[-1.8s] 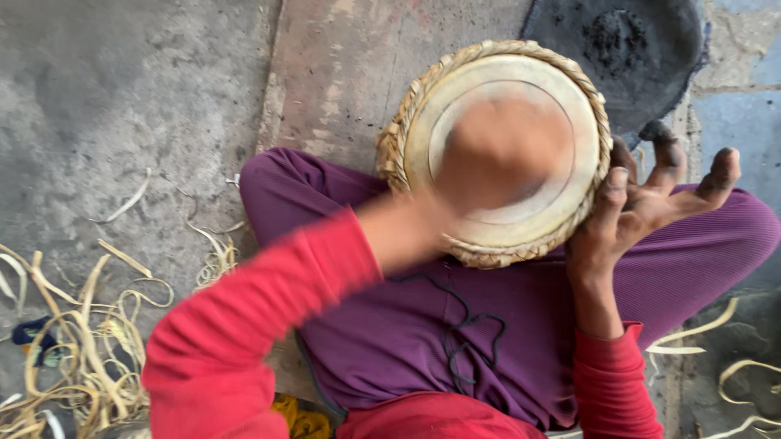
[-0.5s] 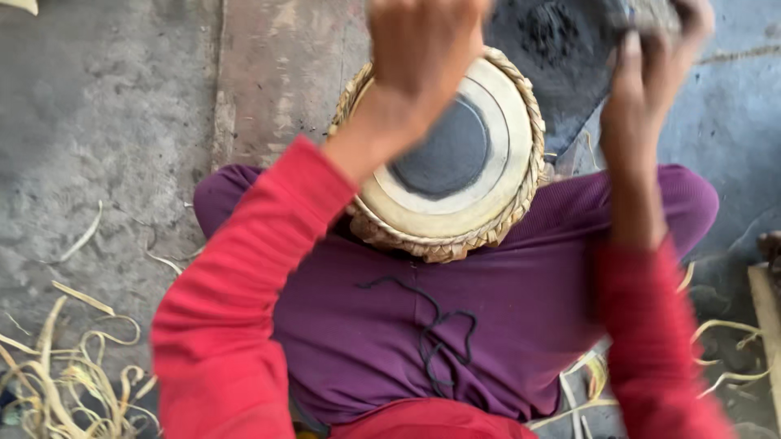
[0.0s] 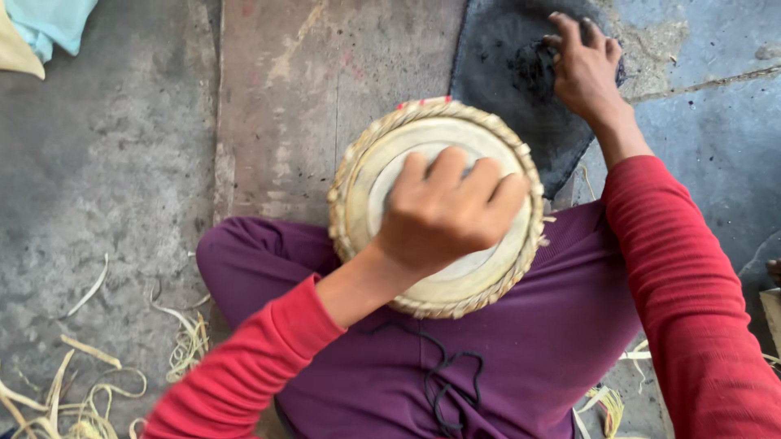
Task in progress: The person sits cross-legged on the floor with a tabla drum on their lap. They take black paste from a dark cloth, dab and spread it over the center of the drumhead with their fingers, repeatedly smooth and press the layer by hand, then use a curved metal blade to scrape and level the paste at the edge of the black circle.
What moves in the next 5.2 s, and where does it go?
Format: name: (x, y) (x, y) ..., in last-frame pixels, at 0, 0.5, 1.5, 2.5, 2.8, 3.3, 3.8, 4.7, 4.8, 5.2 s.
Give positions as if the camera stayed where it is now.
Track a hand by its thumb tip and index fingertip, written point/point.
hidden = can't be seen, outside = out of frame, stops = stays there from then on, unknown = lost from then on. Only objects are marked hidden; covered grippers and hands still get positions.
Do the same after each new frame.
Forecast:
tabla drum: (437, 207) (436, 210) (436, 211) (435, 212) (435, 211) (433, 210) (438, 201) (441, 196) stops
left hand: (488, 168)/(474, 195) (458, 160)/(448, 186) (451, 173)/(441, 191) (438, 175)/(433, 196) (461, 183)/(448, 201) (475, 158)/(462, 180) (434, 127)/(427, 145) (471, 182)/(465, 187) (401, 113)/(397, 117) (466, 175)/(460, 176)
right hand: (563, 56)/(556, 8) (557, 67)/(551, 62) (569, 47)/(560, 35) (579, 41)/(590, 20) (577, 55)/(591, 39) (601, 100)/(625, 80) (605, 100)/(622, 81) (593, 107)/(612, 88) (591, 106)/(607, 88) (594, 111)/(616, 96)

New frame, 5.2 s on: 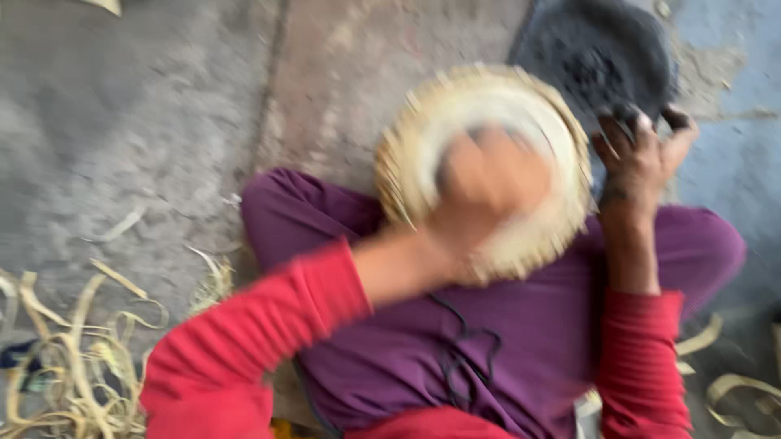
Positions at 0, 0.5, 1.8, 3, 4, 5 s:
tabla drum: (486, 173) (489, 160) (498, 172) (489, 181) (494, 182) (494, 187)
smooth black polishing stone: hidden hidden (364, 81) (424, 349) stops
left hand: (517, 157)/(512, 157) (469, 87)/(466, 108) (354, 18)/(341, 49) (421, 56)/(417, 71) (446, 60)/(435, 75) (439, 62)/(431, 75)
right hand: (643, 121)/(667, 110) (648, 132)/(687, 109) (642, 138)/(699, 124) (495, 287)/(507, 249) (487, 264)/(499, 240) (566, 211)/(573, 183)

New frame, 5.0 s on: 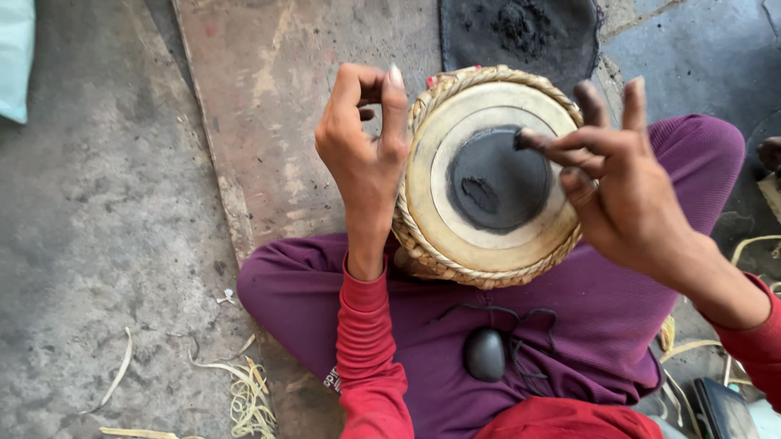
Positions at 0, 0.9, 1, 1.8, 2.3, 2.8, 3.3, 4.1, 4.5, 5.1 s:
left hand: (389, 75)/(384, 91) (431, 90)/(403, 83) (432, 89)/(404, 83) (420, 89)/(400, 83) (424, 89)/(405, 84) (438, 96)/(419, 85) stops
right hand: (570, 170)/(566, 141) (569, 192)/(545, 176) (561, 192)/(539, 171) (557, 200)/(543, 184) (527, 230)/(501, 200) (549, 210)/(530, 173) (535, 219)/(516, 179) (548, 201)/(537, 180) (532, 221)/(508, 212) (547, 214)/(536, 205)

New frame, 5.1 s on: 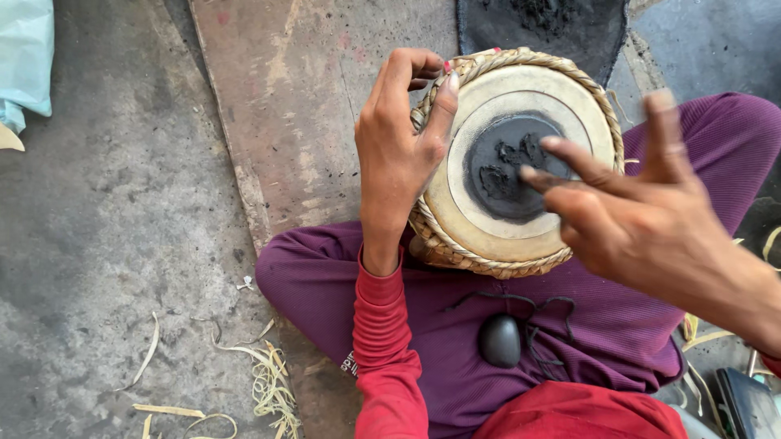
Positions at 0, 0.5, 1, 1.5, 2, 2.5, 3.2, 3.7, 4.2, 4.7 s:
left hand: (450, 83)/(434, 69) (473, 100)/(445, 67) (472, 103)/(435, 77) (472, 104)/(432, 81) (466, 100)/(429, 82) (466, 106)/(431, 82) (459, 103)/(430, 83) (462, 104)/(433, 86) (455, 100)/(433, 92) (459, 101)/(434, 93)
right hand: (567, 200)/(556, 191) (544, 215)/(509, 186) (552, 211)/(521, 179) (550, 216)/(530, 185) (535, 212)/(510, 187) (537, 201)/(520, 168) (540, 217)/(518, 200) (547, 219)/(526, 194) (532, 205)/(506, 186) (535, 199)/(503, 172)

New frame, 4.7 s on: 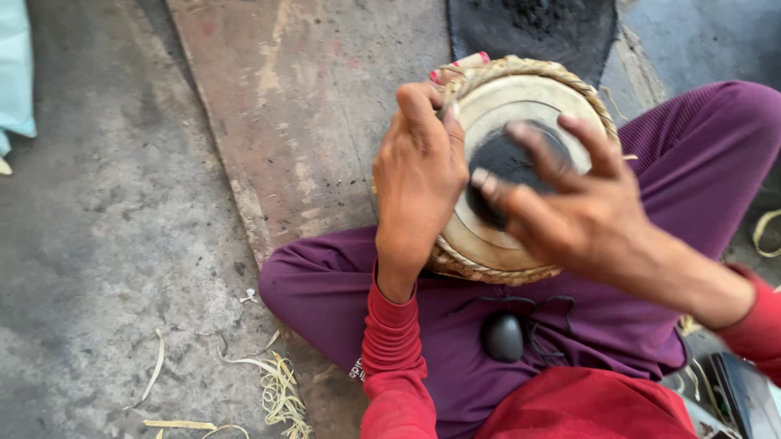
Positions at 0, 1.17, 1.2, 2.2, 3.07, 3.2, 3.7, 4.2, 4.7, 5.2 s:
left hand: (453, 108)/(428, 102) (447, 115)/(426, 107) (447, 115)/(427, 106) (447, 117)/(428, 110) (408, 106)/(383, 98) (457, 102)/(432, 57) (439, 98)/(429, 76) (439, 99)/(428, 82) (440, 104)/(426, 86) (430, 107)/(420, 92)
right hand: (533, 201)/(500, 177) (534, 205)/(511, 189) (534, 197)/(511, 179) (535, 242)/(518, 221) (594, 147)/(594, 120) (549, 198)/(539, 173) (538, 182)/(510, 164) (524, 210)/(498, 196) (541, 228)/(526, 210) (550, 212)/(539, 188)

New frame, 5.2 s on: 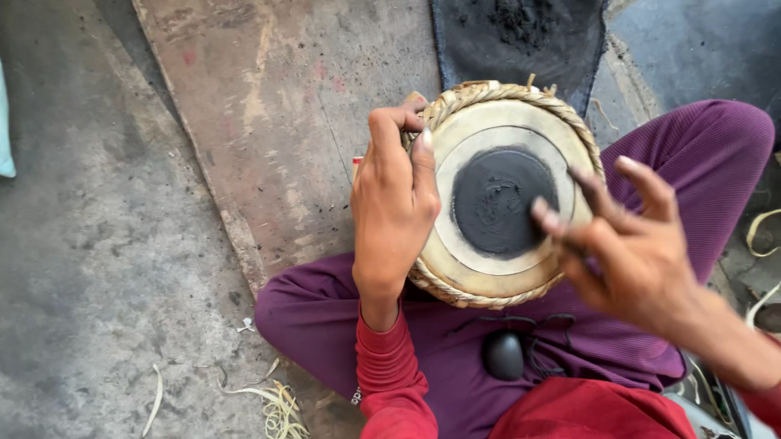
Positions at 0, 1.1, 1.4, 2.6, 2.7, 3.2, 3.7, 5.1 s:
left hand: (419, 140)/(408, 126) (423, 133)/(391, 98) (417, 131)/(398, 102) (422, 134)/(403, 101) (422, 134)/(405, 100) (421, 132)/(405, 101) (420, 133)/(405, 102) (421, 142)/(404, 110)
right hand: (544, 237)/(532, 215) (534, 223)/(515, 210) (517, 218)/(482, 207) (515, 232)/(486, 218) (513, 199)/(488, 179) (525, 236)/(494, 228) (540, 238)/(520, 215) (541, 236)/(534, 218)

